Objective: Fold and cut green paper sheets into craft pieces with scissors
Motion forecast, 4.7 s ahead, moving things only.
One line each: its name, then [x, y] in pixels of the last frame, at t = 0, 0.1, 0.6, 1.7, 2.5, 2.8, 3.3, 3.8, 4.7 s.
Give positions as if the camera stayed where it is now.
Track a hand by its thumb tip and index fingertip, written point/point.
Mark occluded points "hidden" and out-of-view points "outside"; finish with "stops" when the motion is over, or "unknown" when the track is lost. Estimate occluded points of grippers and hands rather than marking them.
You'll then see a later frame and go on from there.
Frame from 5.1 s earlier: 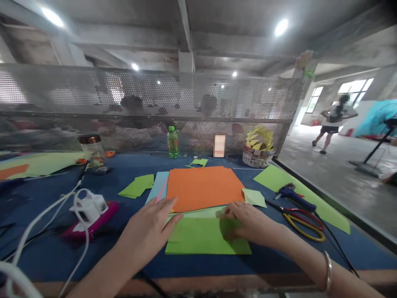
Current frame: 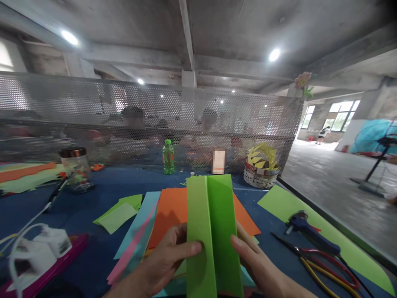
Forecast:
large creased green paper sheet: [213, 236] [215, 235] [198, 226] [200, 230] [203, 210] [204, 210] [200, 221] [188, 243] [184, 257]
left hand: [205, 245]/[212, 232] [198, 237]/[205, 226] [185, 213]/[191, 206] [183, 215]/[189, 202] [174, 208]/[172, 207] [176, 212]/[174, 209] [174, 208]/[173, 207] [171, 198]/[166, 181] [188, 212]/[186, 212]
right hand: [230, 237]/[219, 214] [238, 224]/[218, 214] [232, 217]/[232, 220] unknown

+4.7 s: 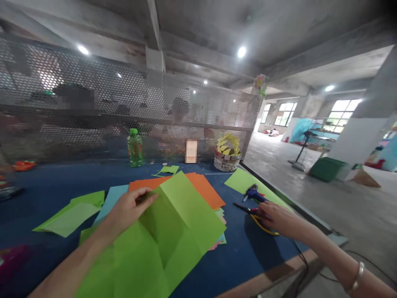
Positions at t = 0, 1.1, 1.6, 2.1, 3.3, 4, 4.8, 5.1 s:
large creased green paper sheet: [158, 236] [137, 241] [139, 237] [138, 241] [130, 248] [135, 250] [166, 195] [173, 193]
scissors with yellow and red handles: [257, 216] [204, 221] [205, 212] [203, 211] [214, 213] [226, 226] [196, 207] [198, 206]
left hand: [160, 197]/[158, 198] [139, 186]/[140, 191] [132, 184]/[133, 189] [132, 185]/[135, 188] [134, 186]/[134, 190] [132, 181]/[135, 181] [128, 180]/[120, 182] [141, 194]/[147, 202]
right hand: [264, 218]/[260, 217] [193, 216]/[204, 197] [191, 210]/[202, 198] [193, 207]/[200, 199] [210, 208]/[206, 207] [220, 212]/[218, 208] [184, 204]/[199, 197] [187, 201]/[200, 196]

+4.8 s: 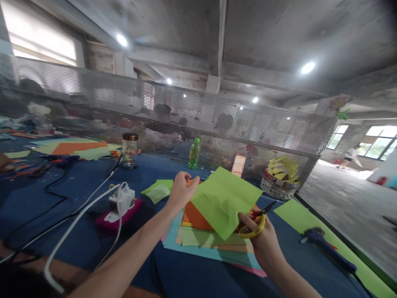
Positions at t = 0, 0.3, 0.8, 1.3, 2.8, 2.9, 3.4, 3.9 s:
large creased green paper sheet: [225, 199] [229, 200] [219, 205] [217, 201] [216, 202] stops
scissors with yellow and red handles: [256, 220] [256, 220] [248, 224] [258, 250] [243, 236] [243, 236] stops
left hand: [200, 178]/[193, 177] [204, 192]/[206, 199] [220, 212]/[221, 205] [220, 214]/[221, 207] [222, 217]/[224, 208] [222, 217]/[224, 208] [222, 220]/[224, 210] [225, 225]/[227, 211]
right hand: [241, 213]/[253, 212] [244, 212]/[254, 212] [238, 215]/[245, 213] [254, 243]/[238, 249] [235, 231]/[232, 249] [235, 231]/[234, 249] [234, 233]/[237, 253] [233, 233]/[235, 253]

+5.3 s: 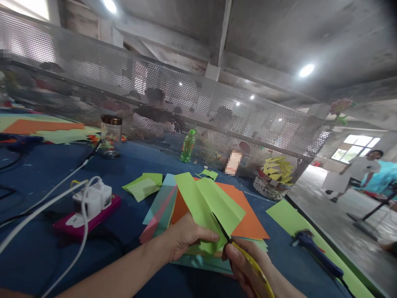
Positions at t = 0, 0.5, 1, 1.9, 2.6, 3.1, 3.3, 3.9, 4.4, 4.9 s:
large creased green paper sheet: [210, 209] [209, 207] [210, 209] [208, 209] [209, 210] [209, 211] [209, 211] [209, 211] [209, 212] [213, 219]
scissors with yellow and red handles: [240, 251] [239, 251] [239, 256] [235, 246] stops
left hand: [223, 240]/[226, 222] [224, 242]/[226, 221] [215, 216]/[213, 205] [215, 216]/[214, 205] [215, 216]/[214, 205] [216, 217]/[215, 205] [216, 217]/[215, 205] [217, 218]/[217, 207] [211, 204]/[209, 199] [215, 211]/[214, 203]
right hand: [228, 243]/[224, 261] [226, 249]/[225, 262] [223, 258]/[230, 261] [223, 249]/[221, 250] [222, 245]/[217, 239] [227, 246]/[220, 242] [226, 246]/[221, 249] [227, 248]/[215, 242] [226, 248]/[216, 245] [227, 247]/[222, 235]

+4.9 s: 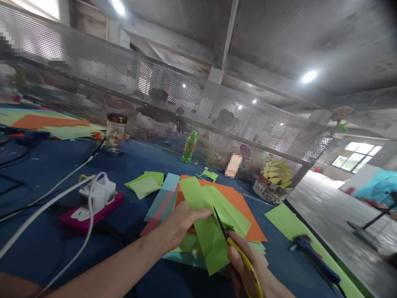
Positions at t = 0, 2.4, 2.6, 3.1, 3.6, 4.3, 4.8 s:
large creased green paper sheet: [213, 219] [215, 224] [214, 224] [214, 224] [213, 224] [216, 228] [216, 228]
left hand: [216, 211]/[215, 204] [215, 214]/[216, 205] [214, 215]/[215, 207] [215, 214]/[215, 206] [211, 202]/[210, 198] [214, 207]/[214, 203] [213, 207]/[214, 203]

